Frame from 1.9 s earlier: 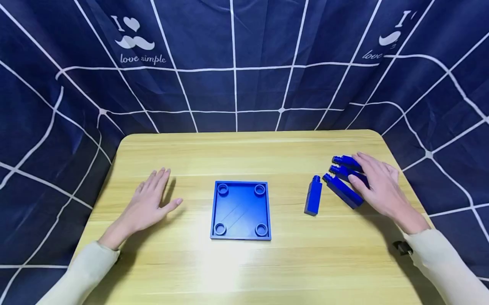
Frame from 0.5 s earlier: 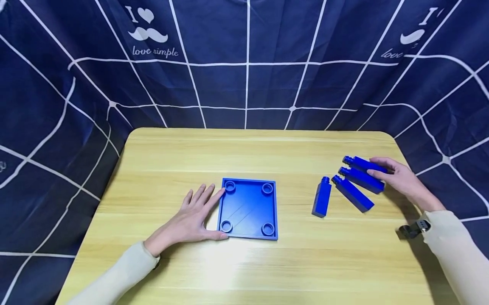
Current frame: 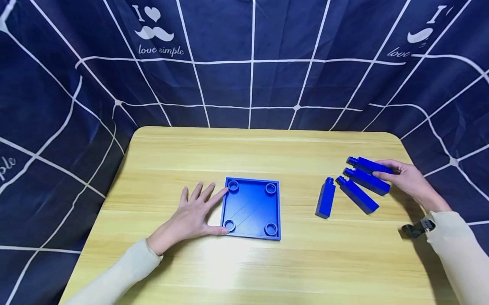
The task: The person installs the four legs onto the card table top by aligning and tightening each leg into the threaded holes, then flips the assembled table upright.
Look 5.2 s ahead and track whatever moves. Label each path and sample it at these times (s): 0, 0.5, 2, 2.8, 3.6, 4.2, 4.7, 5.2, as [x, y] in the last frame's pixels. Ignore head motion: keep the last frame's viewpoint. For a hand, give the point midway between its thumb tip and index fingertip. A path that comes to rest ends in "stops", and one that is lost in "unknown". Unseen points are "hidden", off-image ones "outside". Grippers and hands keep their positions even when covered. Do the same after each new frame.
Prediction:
blue square table leg: [371, 167] [372, 158] [345, 158] [324, 156] [303, 155] [286, 163] [274, 165] [258, 165]
right hand: [383, 169] [388, 162] [362, 160] [340, 153] [316, 150] [295, 155] [283, 156] [267, 160]

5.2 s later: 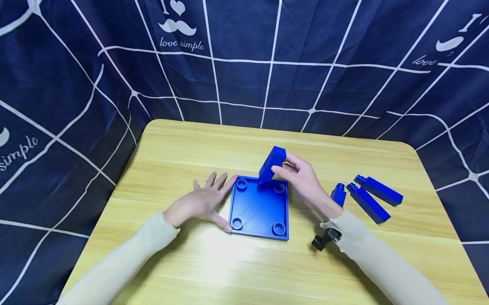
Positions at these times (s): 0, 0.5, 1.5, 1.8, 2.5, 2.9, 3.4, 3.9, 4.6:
blue square table leg: [271, 166] [265, 164] [249, 167] [244, 170] [243, 171] [244, 170] [243, 171] stops
right hand: [281, 162] [274, 160] [257, 163] [253, 167] [250, 170] [249, 171] [248, 172] stops

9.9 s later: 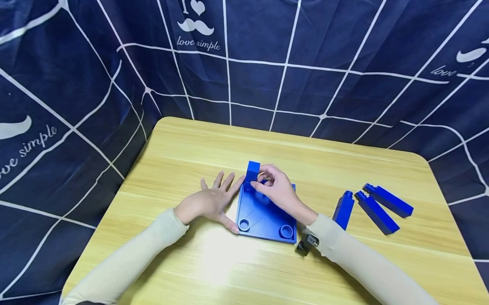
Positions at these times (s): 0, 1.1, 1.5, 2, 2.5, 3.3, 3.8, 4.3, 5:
right hand: [260, 178] [257, 180] [258, 175] [257, 178] [263, 180] [307, 176] [343, 180] [380, 182] [407, 192]

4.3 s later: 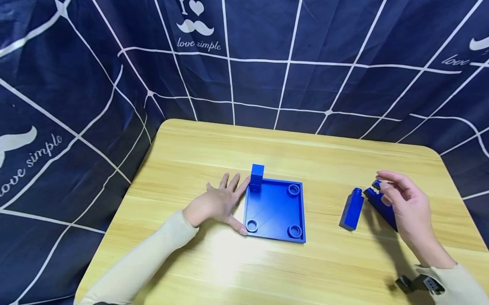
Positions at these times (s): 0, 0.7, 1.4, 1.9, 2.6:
blue square table leg: [379, 185] [379, 185] [379, 185] [395, 195] [399, 195]
right hand: [390, 179] [418, 189] [418, 193] [416, 199] [417, 205]

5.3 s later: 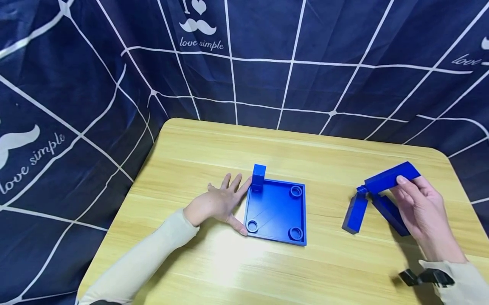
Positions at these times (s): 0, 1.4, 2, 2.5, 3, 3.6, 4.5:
blue square table leg: [390, 179] [334, 172] [320, 175] [308, 176] [305, 178] stops
right hand: [410, 176] [349, 169] [335, 170] [321, 172] [317, 176] [313, 179] [312, 183]

